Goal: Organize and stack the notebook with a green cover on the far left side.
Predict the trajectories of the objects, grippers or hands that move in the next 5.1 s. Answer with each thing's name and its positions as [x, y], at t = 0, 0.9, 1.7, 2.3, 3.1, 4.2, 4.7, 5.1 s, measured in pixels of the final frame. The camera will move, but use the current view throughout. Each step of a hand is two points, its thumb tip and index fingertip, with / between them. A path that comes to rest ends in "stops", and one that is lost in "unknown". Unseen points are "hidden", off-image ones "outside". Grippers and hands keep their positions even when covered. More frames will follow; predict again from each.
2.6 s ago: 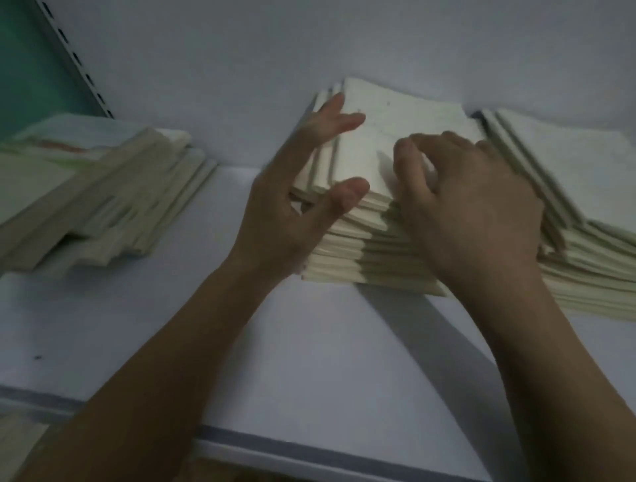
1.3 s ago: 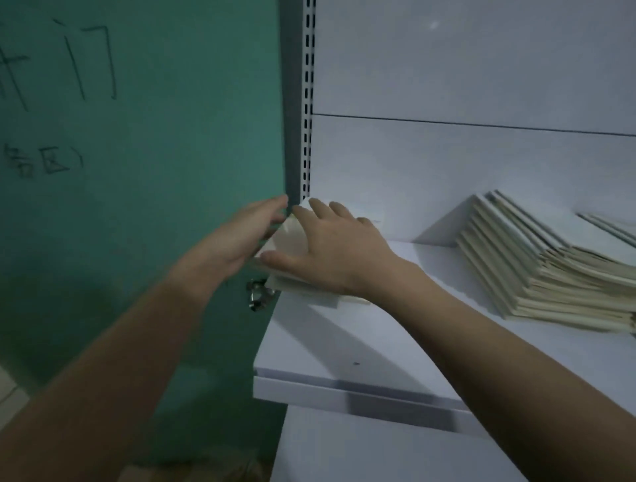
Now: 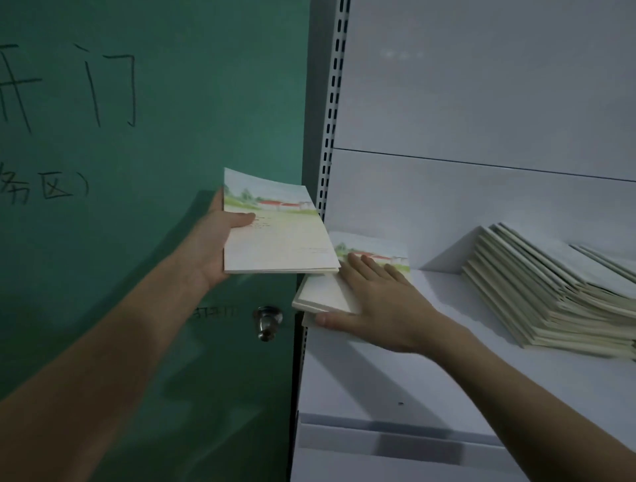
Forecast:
notebooks with red-roof landscape cover: [275, 227] [335, 275] [492, 329] [462, 308] [468, 303] [451, 310] stops
notebooks with red-roof landscape cover: hidden hidden [346, 279] [346, 279] [346, 279] [337, 275] [348, 262] [294, 262]
left hand: [256, 220]/[248, 186] [343, 253]/[336, 239] [481, 329]/[453, 297] [455, 329]/[444, 314] [464, 320]/[448, 311] [317, 241]/[312, 239] [298, 251]/[315, 266] [282, 258]/[291, 256]
right hand: [315, 312]/[332, 255] [319, 328]/[328, 253] [517, 335]/[513, 314] [485, 334]/[476, 323] [469, 335]/[458, 317] [345, 305]/[358, 255] [346, 289]/[341, 250] [299, 329]/[312, 240]

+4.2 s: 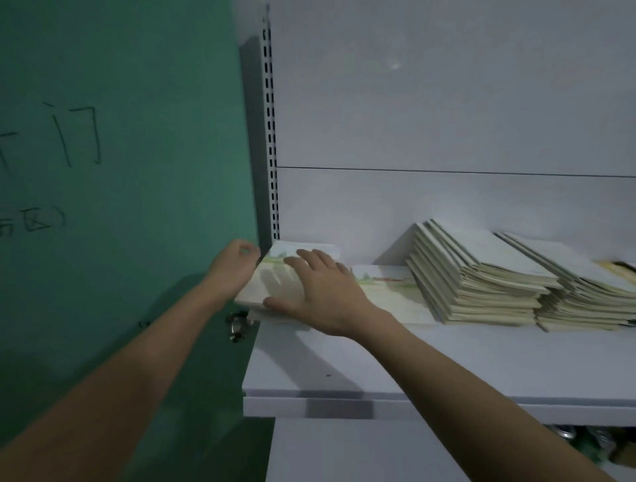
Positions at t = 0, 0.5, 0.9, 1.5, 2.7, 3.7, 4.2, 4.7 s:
notebooks with red-roof landscape cover: [278, 275] [289, 264] [243, 267] [250, 272] [396, 293] [391, 287] stops
left hand: [256, 248]/[256, 247] [238, 258]/[253, 269] [226, 265]/[235, 262] [221, 259]/[232, 263] [404, 306]/[389, 293] [379, 320]/[383, 294] [380, 314]/[384, 306] [241, 287]/[251, 287]
right hand: [267, 297]/[286, 257] [277, 286]/[273, 254] [235, 320]/[247, 248] [303, 228]/[304, 253] [420, 302]/[421, 289] [396, 318]/[408, 296] [404, 314]/[404, 292] [257, 326]/[282, 282]

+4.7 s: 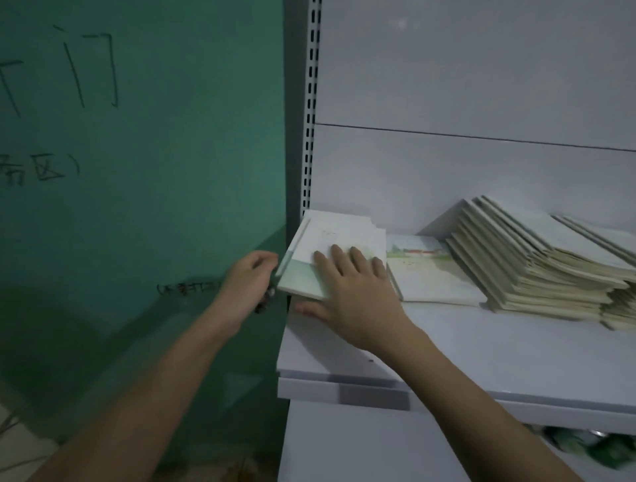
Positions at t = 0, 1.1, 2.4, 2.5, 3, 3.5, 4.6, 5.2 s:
notebooks with white and teal cover: [326, 256] [240, 260] [319, 239] [340, 241] [434, 258] [435, 259] [430, 264] [430, 264]
notebooks with green field and teal covers: hidden hidden hidden hidden [334, 248] [334, 248] [331, 247] [281, 253]
left hand: [275, 257]/[284, 257] [209, 254]/[213, 232] [315, 230]/[302, 210] [336, 231]/[317, 214] [453, 261]/[426, 239] [446, 301]/[428, 272] [290, 246]/[308, 260] [259, 218]/[294, 247]
right hand: [296, 302]/[320, 254] [303, 244]/[311, 232] [324, 270]/[315, 235] [375, 259]/[371, 225] [461, 270]/[456, 258] [455, 283]/[447, 267] [310, 265]/[325, 237] [251, 287]/[267, 247]

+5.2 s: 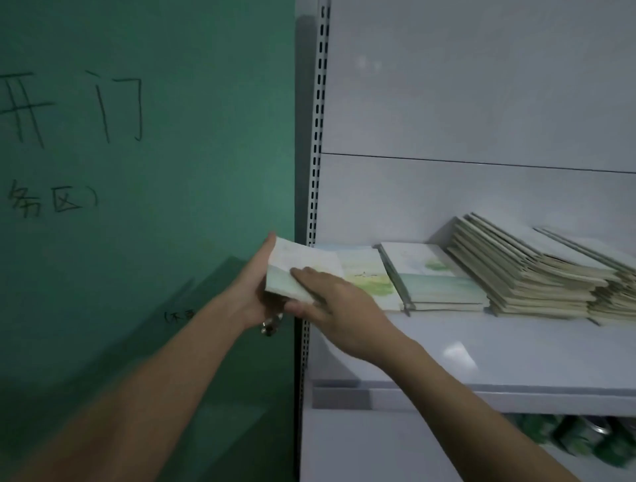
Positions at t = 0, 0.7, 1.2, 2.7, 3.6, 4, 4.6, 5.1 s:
notebooks with green field and teal covers: [301, 270] [291, 275] [269, 261] [434, 256] [425, 267] [430, 263] stops
notebooks with green field and sky cover: hidden hidden hidden [342, 277] [342, 277] [342, 277] [342, 277] [324, 269]
left hand: [284, 238]/[316, 264] [258, 252]/[273, 259] [247, 256]/[252, 256] [419, 249]/[413, 246] [422, 251]/[404, 231] [423, 252]/[412, 234] [315, 243]/[316, 236] [286, 259]/[303, 267]
right hand: [288, 299]/[295, 263] [339, 238]/[335, 262] [337, 308]/[345, 269] [437, 284]/[423, 252] [443, 257]/[443, 245] [445, 260]/[447, 242] [338, 300]/[337, 259] [320, 249]/[317, 245]

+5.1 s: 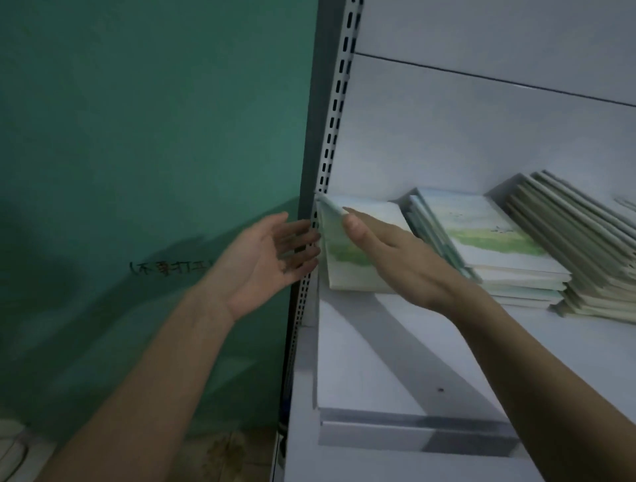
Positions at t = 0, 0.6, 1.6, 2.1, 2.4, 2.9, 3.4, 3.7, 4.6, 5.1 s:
notebooks with green field and sky cover: [343, 234] [266, 225] [236, 225] [289, 243] [322, 230] [493, 207] [476, 230] [485, 230] [495, 232] [495, 232]
notebooks with green meadow cover: hidden hidden hidden hidden hidden [344, 243] [344, 243] [344, 243] [344, 243] [360, 246]
left hand: [291, 216]/[313, 228] [245, 218]/[260, 215] [212, 215]/[224, 215] [262, 187]/[294, 223] [301, 202]/[321, 214] [485, 180]/[491, 193] [508, 194]/[441, 186] [510, 210]/[465, 174] [418, 189]/[423, 164] [297, 254]/[300, 239]
right hand: [349, 212]/[338, 200] [320, 288]/[334, 218] [335, 280]/[347, 228] [313, 232]/[309, 206] [314, 264]/[297, 233] [555, 187]/[544, 171] [503, 216]/[499, 211] [521, 213]/[512, 197] [512, 292]/[511, 284] [334, 289]/[353, 235]

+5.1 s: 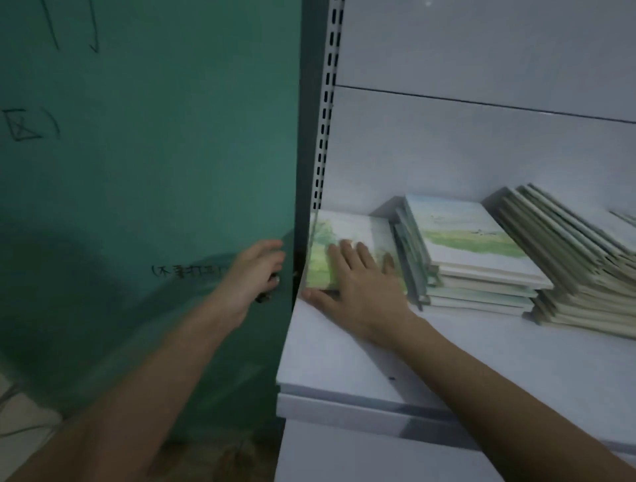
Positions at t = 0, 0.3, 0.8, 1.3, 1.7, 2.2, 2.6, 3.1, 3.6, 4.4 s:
notebooks with green meadow cover: [343, 253] [331, 254] [259, 253] [273, 258] [286, 220] [451, 198] [470, 232] stops
notebooks with green meadow cover: hidden hidden hidden [357, 265] [357, 265] [357, 265] [357, 265] [351, 249] [269, 279] [294, 233]
left hand: [281, 257]/[286, 245] [265, 237]/[283, 258] [231, 243]/[232, 221] [241, 220]/[267, 247] [248, 210]/[252, 195] [446, 203]/[446, 187] [374, 174]/[363, 164] [262, 262]/[271, 254] [249, 272]/[261, 264] [284, 223]/[283, 206]
right hand: [305, 287]/[333, 242] [321, 238]/[327, 236] [312, 289]/[326, 248] [243, 250]/[260, 264] [310, 222]/[326, 203] [515, 212]/[508, 215] [461, 189]/[444, 163] [313, 274]/[324, 254] [232, 289]/[235, 265] [307, 243]/[319, 212]

